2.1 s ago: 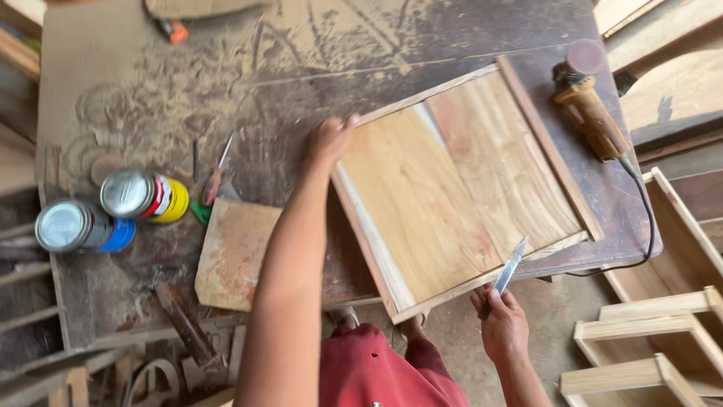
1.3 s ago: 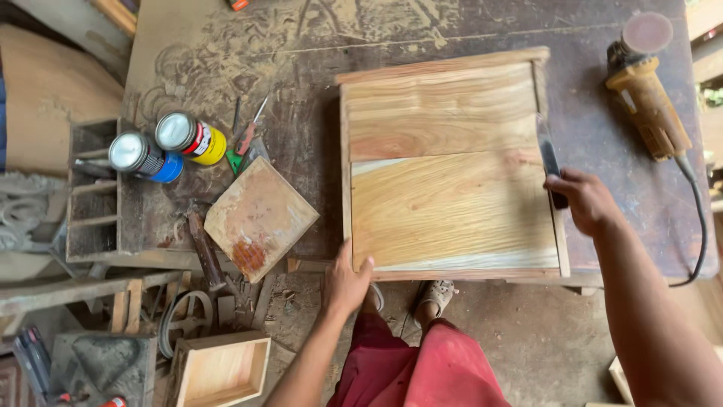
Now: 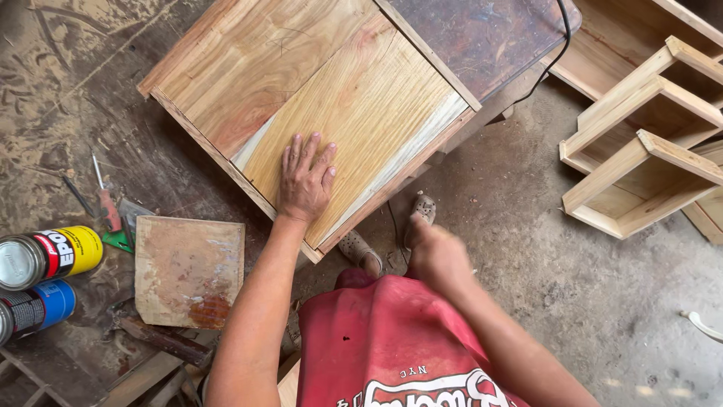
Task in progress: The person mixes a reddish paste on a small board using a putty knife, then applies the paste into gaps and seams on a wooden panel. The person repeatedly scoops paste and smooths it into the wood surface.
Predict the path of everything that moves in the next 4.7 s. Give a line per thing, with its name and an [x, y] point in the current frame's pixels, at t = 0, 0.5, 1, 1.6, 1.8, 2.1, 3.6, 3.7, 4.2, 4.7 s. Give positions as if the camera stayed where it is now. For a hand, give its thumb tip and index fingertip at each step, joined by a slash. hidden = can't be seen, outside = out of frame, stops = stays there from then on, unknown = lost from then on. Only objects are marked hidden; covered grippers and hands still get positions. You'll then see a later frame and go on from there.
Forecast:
large framed wooden panel: [311, 96] [311, 96] [311, 96] [311, 96] [311, 96] [311, 96] [311, 96] [311, 96] [311, 96] [328, 89]
putty knife with dark handle: [447, 170] [444, 166] [447, 197] [471, 167] [468, 171] [474, 164] [438, 181] [431, 189] [405, 214] [381, 182]
left hand: [333, 168]/[333, 144] [333, 169]/[335, 146] [333, 172]/[336, 149] [335, 168]/[336, 145] [336, 168]/[337, 144] [335, 169]/[336, 146] [338, 170]/[341, 148] [339, 170]/[341, 147] [336, 178]/[337, 157] [296, 185]/[239, 187]
right hand: [425, 234]/[414, 213] [456, 194]/[456, 173] [450, 218]/[455, 196] [495, 197]/[486, 179] [489, 184]/[479, 172] [504, 181]/[489, 166] [444, 207]/[441, 187] [433, 217]/[434, 197] [422, 246]/[416, 224] [398, 203]/[391, 189]

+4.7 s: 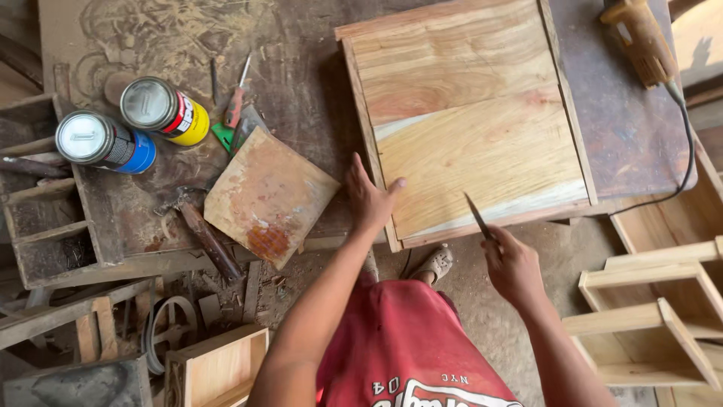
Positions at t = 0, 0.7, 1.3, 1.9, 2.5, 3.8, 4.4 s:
putty knife with dark handle: [479, 218] [404, 127] [411, 128] [394, 142] [527, 126] [569, 130] [447, 155]
left hand: [405, 180]/[354, 155] [416, 180]/[363, 158] [418, 181]/[365, 158] [416, 180]/[364, 155] [424, 187]/[376, 162] [444, 190]/[399, 169] [426, 180]/[387, 168]
right hand: [486, 243]/[484, 228] [436, 130]/[424, 126] [441, 130]/[421, 127] [422, 166]/[411, 143] [543, 147]/[532, 130] [569, 153]/[561, 141] [468, 169]/[455, 154]

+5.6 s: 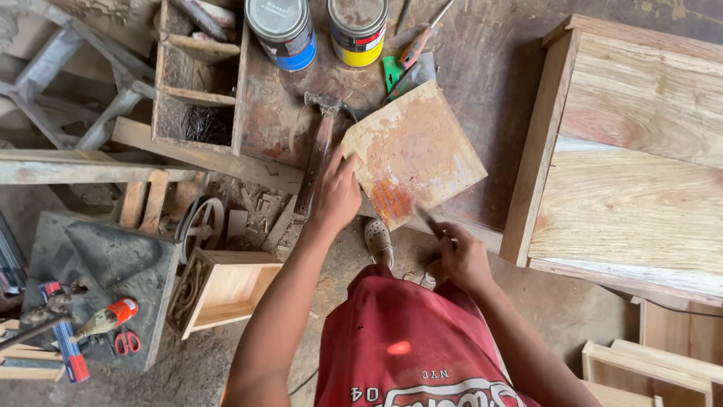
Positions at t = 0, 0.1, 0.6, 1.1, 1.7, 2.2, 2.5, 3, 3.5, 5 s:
putty knife with dark handle: [432, 223] [440, 212] [482, 190] [468, 238] [465, 240] [473, 239] [514, 290] [586, 300] [586, 291] [626, 323]
small stained mixing board: [415, 154] [419, 156] [439, 160] [439, 160] [437, 159] [436, 153] [436, 166] [482, 168] stops
left hand: [353, 176]/[352, 153] [357, 155]/[354, 131] [392, 208]/[374, 173] [405, 207]/[382, 169] [403, 208]/[379, 172] [399, 206]/[377, 170] [389, 209]/[376, 176] [567, 240]/[547, 183] [556, 237]/[532, 181] [551, 240]/[543, 184]
right hand: [447, 237]/[443, 223] [448, 233]/[447, 223] [493, 213]/[494, 201] [462, 259]/[474, 241] [458, 268]/[464, 247] [471, 267]/[472, 244] [513, 304]/[516, 284] [610, 324]/[595, 309] [618, 326]/[590, 294] [642, 351]/[624, 321]

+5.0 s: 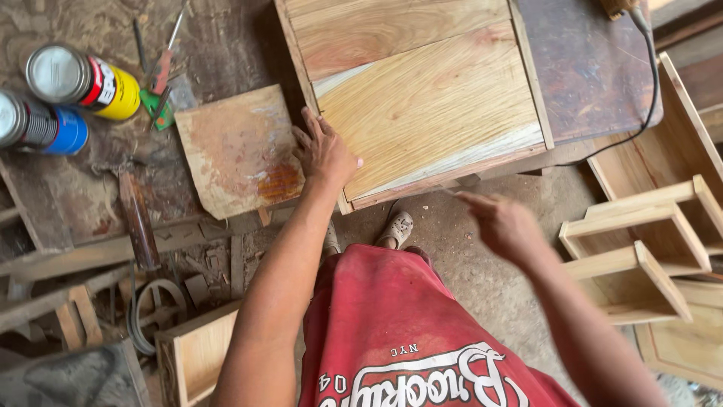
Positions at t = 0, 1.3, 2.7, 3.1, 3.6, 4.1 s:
putty knife with dark handle: [459, 194] [472, 179] [517, 161] [494, 165] [517, 163] [520, 161]
left hand: [359, 161]/[315, 117] [345, 170]/[353, 111] stops
right hand: [482, 212]/[458, 194] [482, 200]/[484, 185] [515, 186]/[520, 169] [495, 193]/[496, 176] [511, 196]/[519, 172] [521, 198]/[521, 170]

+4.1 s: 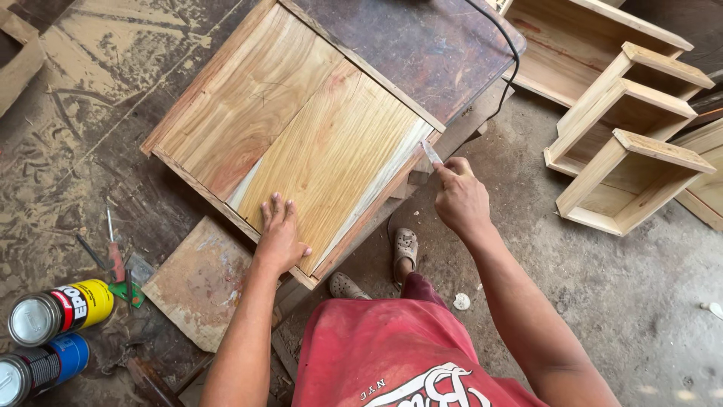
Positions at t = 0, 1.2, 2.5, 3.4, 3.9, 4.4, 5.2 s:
putty knife with dark handle: [433, 157] [415, 175] [348, 256] [348, 244] [341, 252] [341, 254] [356, 234]
right hand: [453, 186]/[439, 162] [440, 197]/[425, 178] [375, 252]/[356, 253] [371, 228]/[344, 241] [362, 235]/[340, 250] [359, 248]/[349, 249] [385, 229]/[362, 233]

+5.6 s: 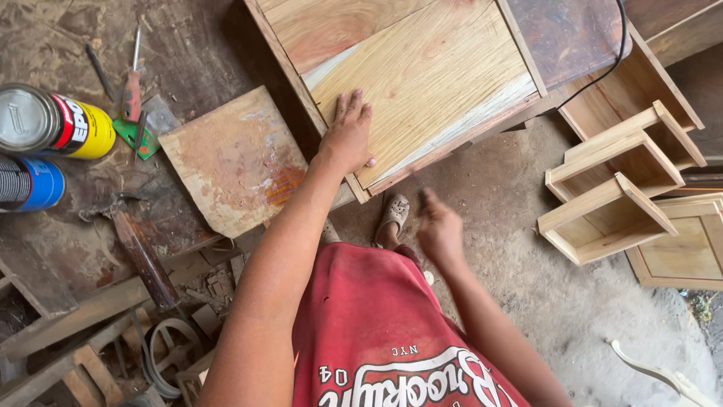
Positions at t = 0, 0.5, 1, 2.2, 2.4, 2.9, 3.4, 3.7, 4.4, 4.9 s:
putty knife with dark handle: [423, 192] [433, 186] [313, 226] [315, 225] [298, 216] [312, 227] [294, 225] [284, 217] [305, 224] [287, 237]
small stained mixing board: [235, 162] [235, 162] [230, 178] [240, 164] [223, 168] [173, 159] stops
claw hammer: [139, 252] [139, 252] [139, 252] [139, 252] [139, 252] [139, 252] [122, 227] [63, 254] outside outside
yellow and red epoxy can: [61, 124] [61, 124] [61, 124] [61, 124] [61, 124] [61, 124] [61, 124] [61, 124] [23, 160] [111, 204]
round metal can lid: [21, 119] [21, 119] [21, 119] [21, 119] [21, 119] [21, 119] [21, 119] [21, 119] outside [68, 199]
left hand: [372, 160]/[366, 101] [378, 142]/[373, 104] [230, 231]/[191, 215] [232, 218]/[202, 201] [224, 225]/[194, 212] [96, 165]/[61, 135] [158, 212]/[136, 172] [119, 233]/[93, 202] [40, 193]/outside [114, 226]/[49, 164]
right hand: [424, 202]/[418, 195] [437, 209]/[435, 190] [327, 245]/[320, 227] [337, 245]/[327, 226] [316, 236]/[306, 215] [317, 244]/[320, 232] [301, 245]/[306, 233] [291, 234]/[294, 220] [308, 245]/[315, 231] [289, 256]/[294, 240]

